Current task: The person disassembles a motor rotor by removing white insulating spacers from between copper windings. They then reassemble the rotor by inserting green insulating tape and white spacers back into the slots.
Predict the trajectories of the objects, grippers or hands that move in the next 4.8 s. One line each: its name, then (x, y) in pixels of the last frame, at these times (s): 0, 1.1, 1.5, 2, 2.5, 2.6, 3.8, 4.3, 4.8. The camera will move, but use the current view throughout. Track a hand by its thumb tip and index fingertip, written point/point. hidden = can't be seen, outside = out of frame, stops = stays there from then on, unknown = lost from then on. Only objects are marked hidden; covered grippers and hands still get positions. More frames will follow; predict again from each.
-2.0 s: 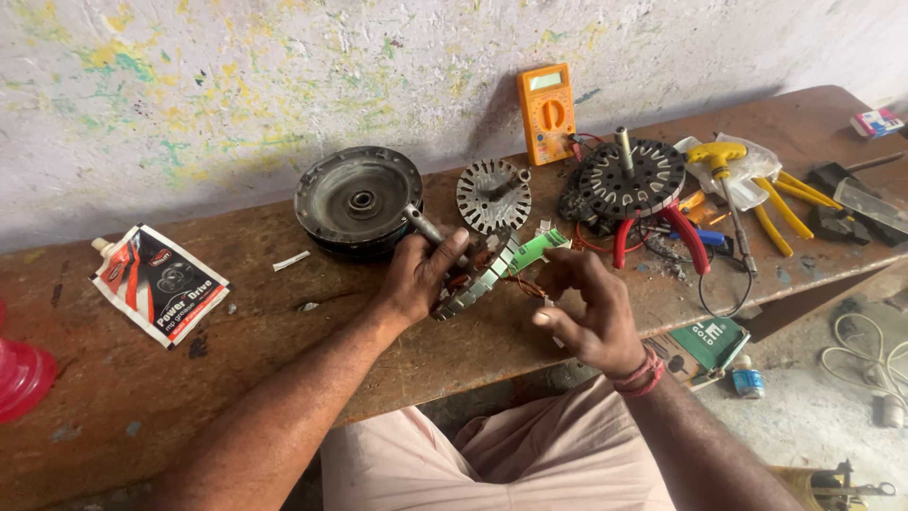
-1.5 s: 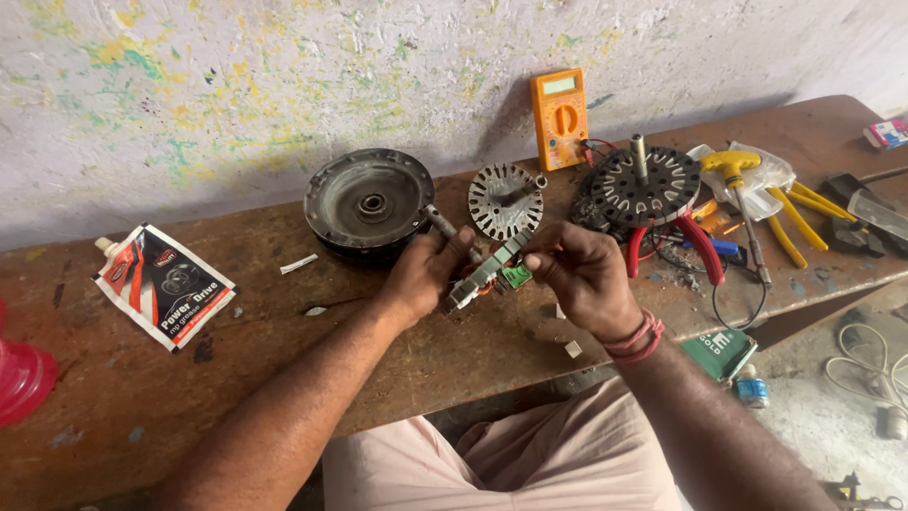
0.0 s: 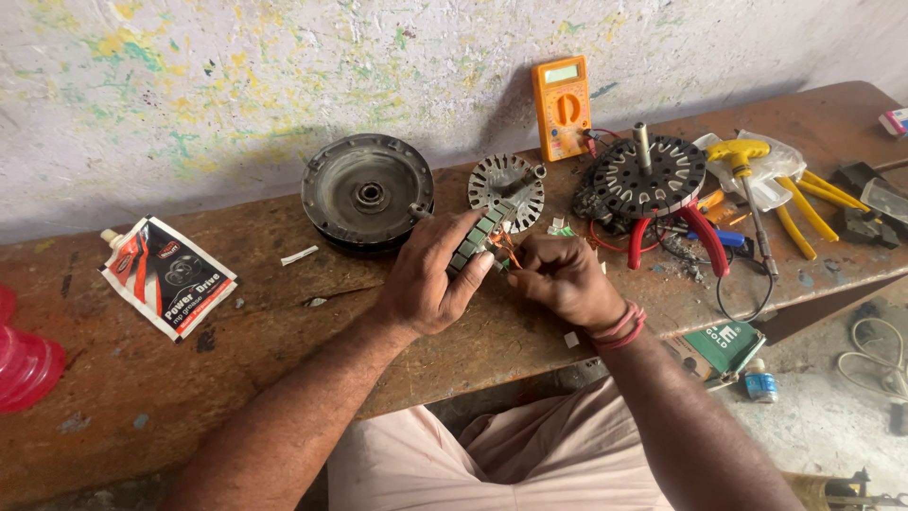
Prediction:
slotted motor rotor with shaft and copper windings: (478, 240) (477, 239) (478, 239) (475, 242) (482, 250) (487, 256) (501, 259) (512, 274) (492, 254)
copper wire bundle: (508, 251) (503, 241) (506, 256) (501, 253) (509, 263) (514, 272) (528, 270) (547, 285) (533, 261)
left hand: (488, 256)/(482, 211) (488, 255)/(482, 209) (487, 253)/(481, 208) (488, 260)/(481, 209) (496, 270)/(490, 216) (497, 274)/(494, 220) (507, 287)/(509, 228) (521, 304)/(521, 233) (507, 285)/(495, 212)
right hand: (512, 279)/(539, 289) (502, 280)/(500, 271) (500, 299)/(535, 296) (521, 278)/(523, 260) (518, 263)/(521, 254) (517, 263)/(520, 255) (536, 253)/(533, 264) (558, 250)/(557, 261) (563, 263)/(559, 270)

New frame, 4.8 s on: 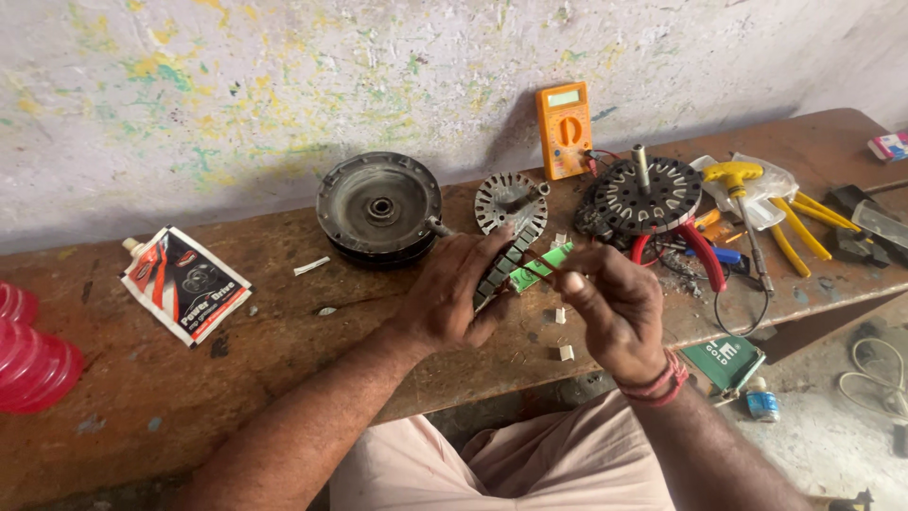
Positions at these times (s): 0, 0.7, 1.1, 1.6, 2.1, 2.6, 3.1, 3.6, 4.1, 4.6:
slotted motor rotor with shaft and copper windings: (501, 267) (496, 268) (496, 269) (490, 256) (501, 266) (517, 280) (524, 286) (502, 268) (497, 259) (502, 256)
copper wire bundle: (541, 274) hidden hidden (518, 264) (535, 280) (550, 295) (555, 293) (537, 296) hidden hidden
left hand: (515, 297)/(505, 227) (513, 290)/(506, 228) (511, 294)/(506, 232) (504, 282)/(494, 223) (510, 297)/(508, 231) (524, 313)/(527, 246) (527, 319)/(533, 253) (517, 298)/(510, 232) (512, 291)/(500, 224) (513, 289)/(502, 234)
right hand: (569, 276)/(565, 283) (569, 250)/(584, 228) (538, 268)/(541, 262) (592, 241)/(598, 235) (532, 254)/(538, 253) (566, 264)/(562, 263) (567, 256)/(568, 254) (563, 276)/(563, 269) (518, 250)/(526, 247) (520, 273)/(528, 278)

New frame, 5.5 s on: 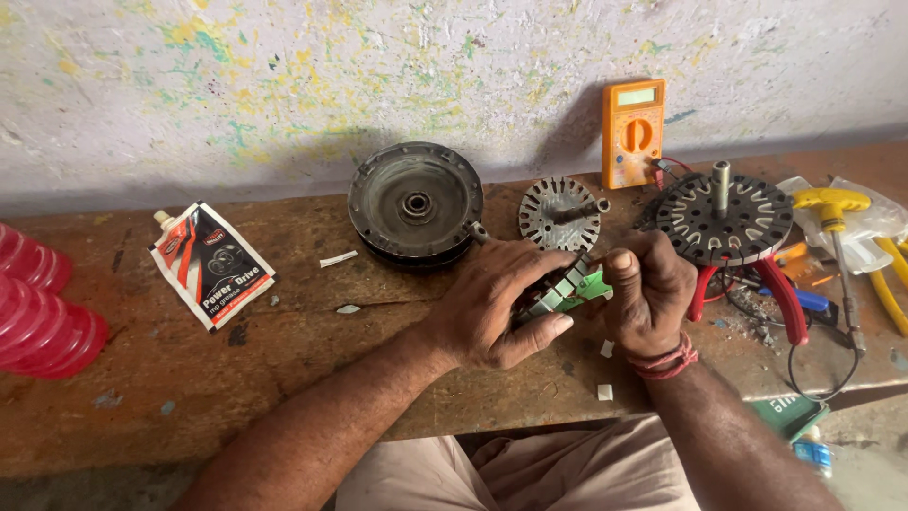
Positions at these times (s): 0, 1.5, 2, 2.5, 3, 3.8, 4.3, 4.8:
slotted motor rotor with shaft and copper windings: (552, 288) (547, 286) (532, 285) (532, 284) (535, 282) (550, 266) (547, 255) (558, 258)
copper wire bundle: (596, 263) hidden (537, 289) (543, 273) (559, 236) (580, 260) (579, 279) (585, 253)
left hand: (560, 327)/(564, 256) (574, 328)/(557, 273) (536, 261)/(527, 261) (544, 237)/(528, 246) (556, 239)/(558, 226) (549, 280)/(560, 221) (547, 271)/(564, 225) (554, 280)/(563, 229)
right hand: (620, 248)/(613, 259) (581, 303)/(564, 248) (524, 325)/(560, 225) (527, 313)/(574, 211) (529, 312)/(562, 220) (536, 315)/(579, 211) (608, 273)/(603, 282) (648, 224)/(649, 229)

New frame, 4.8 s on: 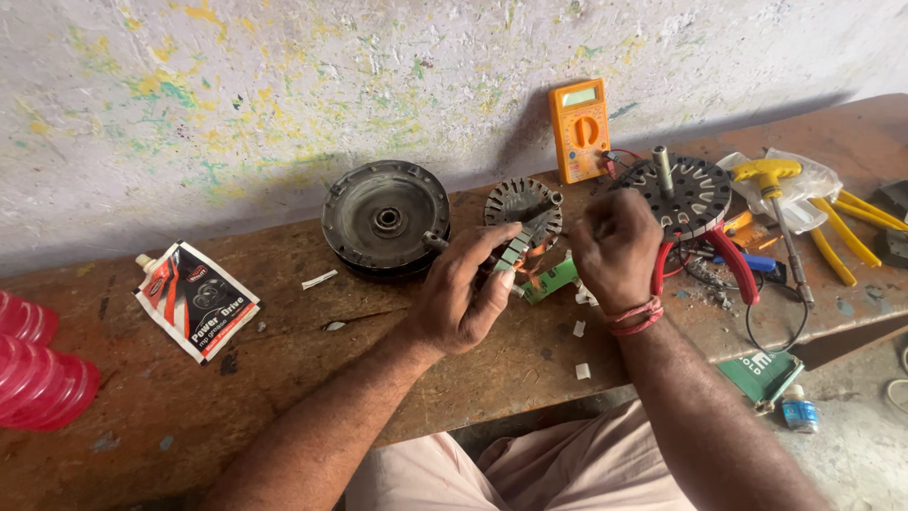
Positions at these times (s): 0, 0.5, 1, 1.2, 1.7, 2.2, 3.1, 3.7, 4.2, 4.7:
slotted motor rotor with shaft and copper windings: (511, 255) (517, 263) (523, 268) (525, 268) (526, 281) (531, 283) (528, 277) (523, 265) (511, 277) (514, 267)
copper wire bundle: (542, 248) hidden hidden hidden hidden (558, 257) (552, 248) (514, 215) (514, 228) (521, 222)
left hand: (508, 276)/(512, 228) (516, 287)/(514, 245) (525, 292)/(521, 247) (525, 292)/(522, 247) (537, 303)/(535, 256) (544, 306)/(544, 262) (537, 301)/(540, 244) (521, 295)/(512, 231) (502, 257)/(509, 246) (516, 247)/(524, 240)
right hand: (594, 215)/(595, 218) (534, 265)/(538, 261) (548, 242)/(559, 250) (552, 243)/(561, 251) (569, 236)/(569, 248) (569, 229)/(570, 237) (576, 252)/(574, 206) (530, 284)/(533, 210) (525, 286)/(518, 247) (509, 287)/(514, 246)

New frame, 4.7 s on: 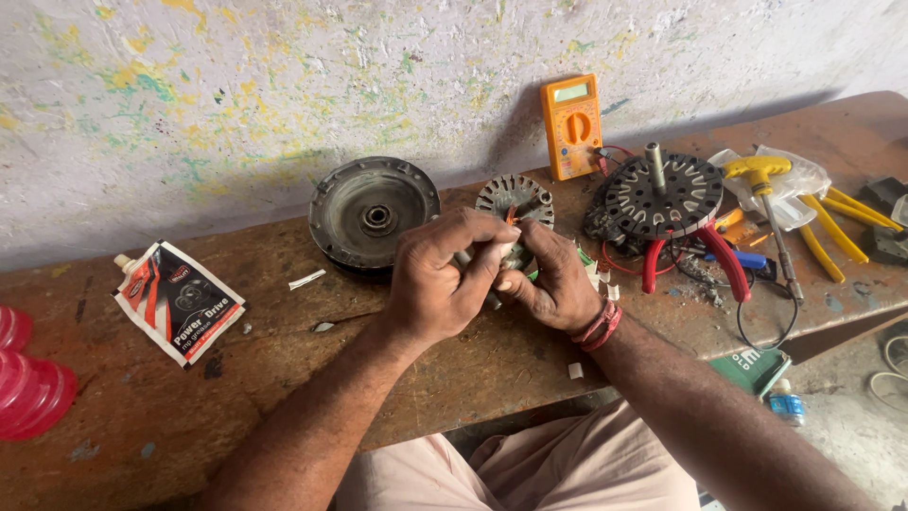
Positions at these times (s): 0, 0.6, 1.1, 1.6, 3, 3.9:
slotted motor rotor with shaft and copper windings: (504, 265) (491, 269) (484, 261) (501, 260) (521, 278) (502, 259)
copper wire bundle: (511, 220) (507, 248) (517, 317) (567, 316) (573, 374) (578, 361)
left hand: (505, 246)/(513, 238) (480, 251)/(497, 220) (484, 250)/(496, 226) (499, 261)/(505, 227) (518, 289)/(525, 252) (507, 267)/(516, 232)
right hand: (499, 286)/(504, 243) (501, 276)/(510, 232) (595, 338)/(586, 315) (668, 374)/(645, 388) (559, 271)/(569, 280) (619, 284)/(618, 298)

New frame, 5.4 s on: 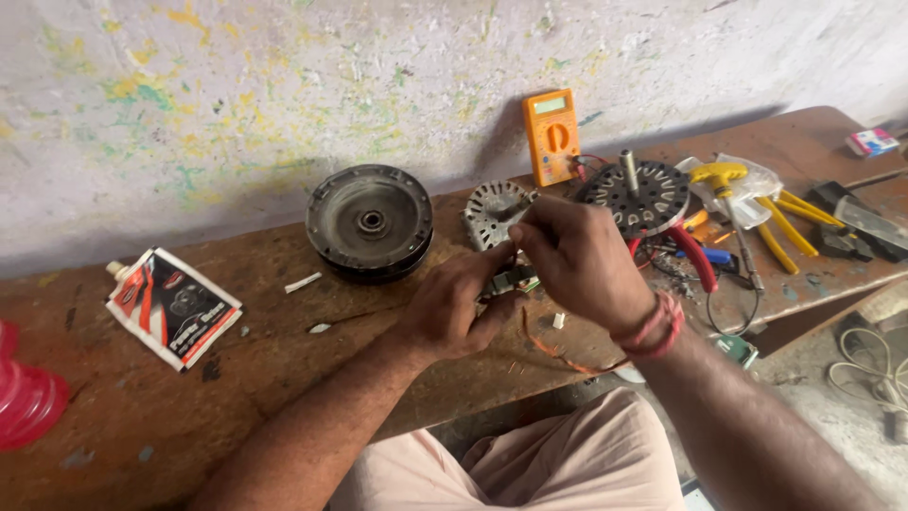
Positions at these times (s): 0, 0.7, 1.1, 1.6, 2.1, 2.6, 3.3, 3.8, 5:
slotted motor rotor with shaft and copper windings: (506, 280) (486, 261) (511, 274) (511, 283) (506, 281) (506, 270) (498, 269) (500, 262) (498, 274)
copper wire bundle: (567, 358) (575, 358) (561, 384) (565, 367) (563, 374) (569, 387) (538, 425) (553, 439) (532, 429)
left hand: (517, 292)/(512, 242) (497, 266)/(496, 241) (515, 289)/(513, 257) (520, 293)/(522, 248) (518, 296)/(509, 237) (512, 285)/(510, 254) (505, 277)/(505, 250) (500, 272)/(504, 242) (497, 279)/(509, 243)
right hand: (514, 226)/(524, 232) (614, 306)/(621, 290) (540, 287)/(552, 266) (545, 244)/(552, 243) (540, 216)/(538, 210) (635, 260)/(641, 260) (542, 288)/(552, 263) (541, 250)/(546, 253) (537, 262)/(533, 265)

